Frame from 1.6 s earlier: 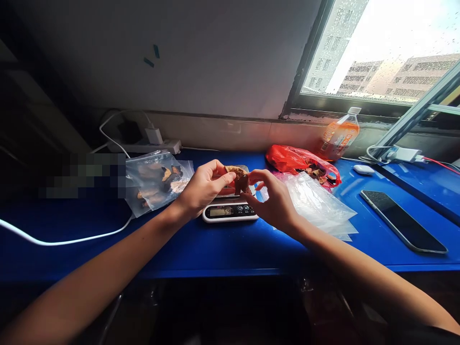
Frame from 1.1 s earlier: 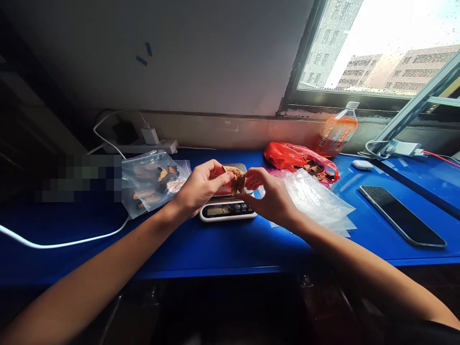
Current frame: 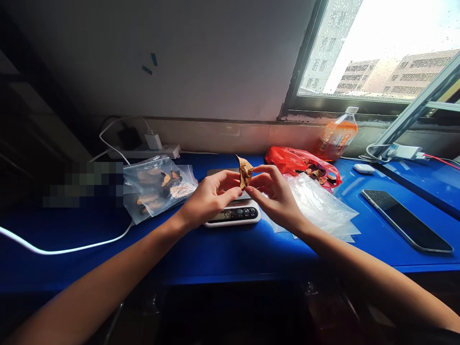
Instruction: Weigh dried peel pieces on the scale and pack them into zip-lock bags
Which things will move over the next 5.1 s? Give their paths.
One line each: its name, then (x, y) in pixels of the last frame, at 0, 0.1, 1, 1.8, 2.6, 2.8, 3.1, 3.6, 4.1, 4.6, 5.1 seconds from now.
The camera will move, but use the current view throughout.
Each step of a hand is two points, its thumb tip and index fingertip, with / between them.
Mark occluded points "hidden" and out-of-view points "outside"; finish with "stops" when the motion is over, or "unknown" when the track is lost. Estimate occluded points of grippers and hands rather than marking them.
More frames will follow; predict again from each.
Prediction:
curled tan dried peel piece: (244, 172) (243, 172) (250, 174) (249, 172) (246, 178) (244, 179) (246, 174) (245, 174) (238, 183) stops
left hand: (248, 190)/(249, 180) (247, 189)/(248, 181) (250, 191)/(251, 185) (244, 186)/(246, 182) (247, 192)/(242, 188) (246, 193)/(240, 189) (242, 186)/(241, 186) (227, 177)/(230, 180) (229, 178)/(232, 181) (233, 181)/(234, 183) (233, 182)/(235, 185)
right hand: (244, 189)/(252, 175) (246, 186)/(252, 175) (246, 185)/(251, 174) (247, 183)/(248, 182) (247, 185)/(245, 186) (247, 186)/(244, 186) (250, 184)/(250, 176) (247, 179)/(247, 175) (244, 177)/(242, 174) (309, 175)/(316, 175) (325, 168)/(321, 163)

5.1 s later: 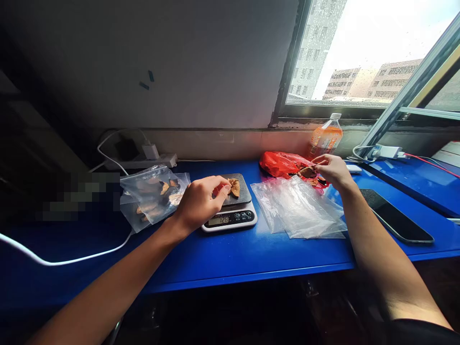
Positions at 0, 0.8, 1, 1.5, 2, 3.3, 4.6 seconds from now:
left hand: (230, 187)/(232, 190) (230, 189)/(233, 192) (231, 190)/(234, 192) (231, 189)/(233, 192) (233, 190)/(235, 193) (233, 191)/(235, 195) (222, 178)/(225, 182)
right hand: (316, 170)/(312, 166) (306, 177)/(302, 176) (303, 175)/(302, 178) (311, 170)/(310, 163) (310, 169)/(307, 164) (302, 166)/(307, 170) (302, 175)/(302, 177)

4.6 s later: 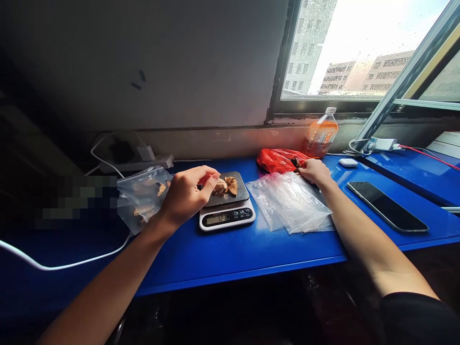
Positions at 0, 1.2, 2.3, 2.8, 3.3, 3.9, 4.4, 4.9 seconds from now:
curled tan dried peel piece: (231, 185) (231, 185) (239, 179) (229, 162) (211, 165) (235, 183) (230, 181) (230, 181)
pale dried peel piece: (221, 186) (221, 186) (221, 186) (221, 186) (221, 186) (209, 172) (200, 162) (169, 167)
left hand: (218, 177)/(221, 181) (211, 187)/(222, 181) (239, 185)/(239, 185) (219, 155)/(219, 156) (209, 159)/(205, 158) (231, 185)/(239, 184) (201, 165)/(204, 159) (166, 158)/(170, 156)
right hand: (298, 171)/(299, 172) (309, 158)/(302, 154) (304, 158)/(301, 159) (305, 157)/(301, 159) (301, 163)/(297, 167) (287, 158)/(286, 159) (301, 166)/(300, 170) (299, 166)/(298, 165)

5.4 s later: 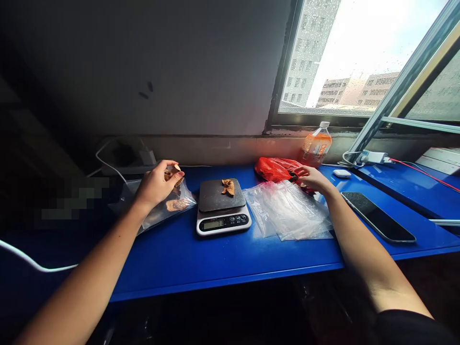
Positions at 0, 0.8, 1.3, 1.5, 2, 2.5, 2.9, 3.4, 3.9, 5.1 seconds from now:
pale dried peel piece: (173, 172) (181, 176) (182, 177) (185, 176) (185, 177) (183, 177) (182, 176) (184, 179) (185, 180) hidden
small dark peel fragment: hidden (302, 165) (232, 181) (233, 184) (287, 157) hidden hidden hidden hidden hidden
dark curved dried peel piece: hidden hidden hidden hidden hidden hidden (287, 163) (224, 199) stops
clear zip-lock bag: hidden hidden hidden hidden hidden hidden hidden (269, 213) (269, 213) (279, 219)
left hand: (183, 174)/(179, 167) (189, 180)/(186, 175) (190, 181)/(187, 177) (191, 181)/(189, 176) (191, 181)/(189, 177) (191, 182)/(188, 177) (190, 182)/(188, 179) (191, 183)/(190, 179) (190, 184)/(190, 180) (300, 171)/(300, 167)
right hand: (298, 180)/(293, 174) (302, 168)/(301, 162) (236, 186)/(223, 181) (236, 186)/(225, 181) (288, 161)/(284, 152) (289, 179)/(287, 178) (287, 165)/(285, 164) (230, 181)/(223, 175) (255, 185)/(255, 181) (267, 192)/(263, 190)

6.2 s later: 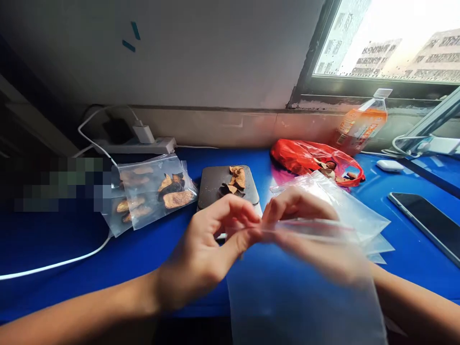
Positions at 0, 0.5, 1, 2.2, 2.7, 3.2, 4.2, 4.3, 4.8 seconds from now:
clear zip-lock bag: (305, 283) (237, 288) (233, 273) (133, 223) (153, 201) (145, 200) (134, 200) stops
left hand: (263, 229)/(257, 229) (222, 245)/(230, 263) (233, 224)/(244, 222) (200, 195)/(177, 216) (210, 204)/(203, 222) (200, 204)/(191, 215) (205, 230)/(200, 157) (205, 230)/(201, 158) (205, 229)/(202, 162)
right hand: (267, 229)/(273, 223) (246, 282)/(249, 280) (251, 231)/(253, 236) (202, 212)/(196, 221) (213, 215)/(206, 208) (205, 217)/(198, 185) (228, 206)/(228, 196) (228, 201)/(227, 196) (234, 192)/(231, 184)

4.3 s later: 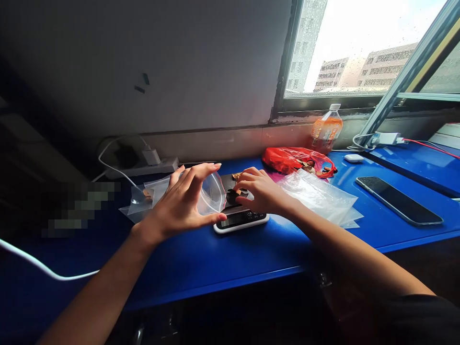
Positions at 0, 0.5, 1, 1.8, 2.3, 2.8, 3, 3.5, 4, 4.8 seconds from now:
curled tan dried peel piece: (236, 177) (243, 186) (240, 179) (226, 196) (223, 194) (220, 192) (221, 196) hidden hidden (220, 224)
dark curved dried peel piece: (234, 196) (244, 193) (243, 187) hidden hidden (221, 196) hidden hidden hidden (226, 238)
clear zip-lock bag: (188, 195) (189, 195) (190, 196) (190, 197) (190, 196) (189, 197) (193, 203) (194, 207) (192, 204) (222, 211)
left hand: (227, 219)/(220, 165) (227, 219)/(220, 168) (229, 220)/(224, 170) (230, 215)/(220, 168) (229, 214)/(219, 167) (228, 211)/(218, 166) (231, 218)/(227, 173) (232, 224)/(233, 179) (232, 214)/(227, 173) (203, 175)/(197, 165)
right hand: (238, 200)/(236, 196) (241, 192)/(238, 186) (239, 183)/(241, 178) (225, 204)/(219, 203) (224, 202)/(220, 201) (229, 204)/(221, 201) (227, 207)/(221, 207) (227, 210)/(221, 202) (222, 205)/(218, 202) (243, 176)/(243, 174)

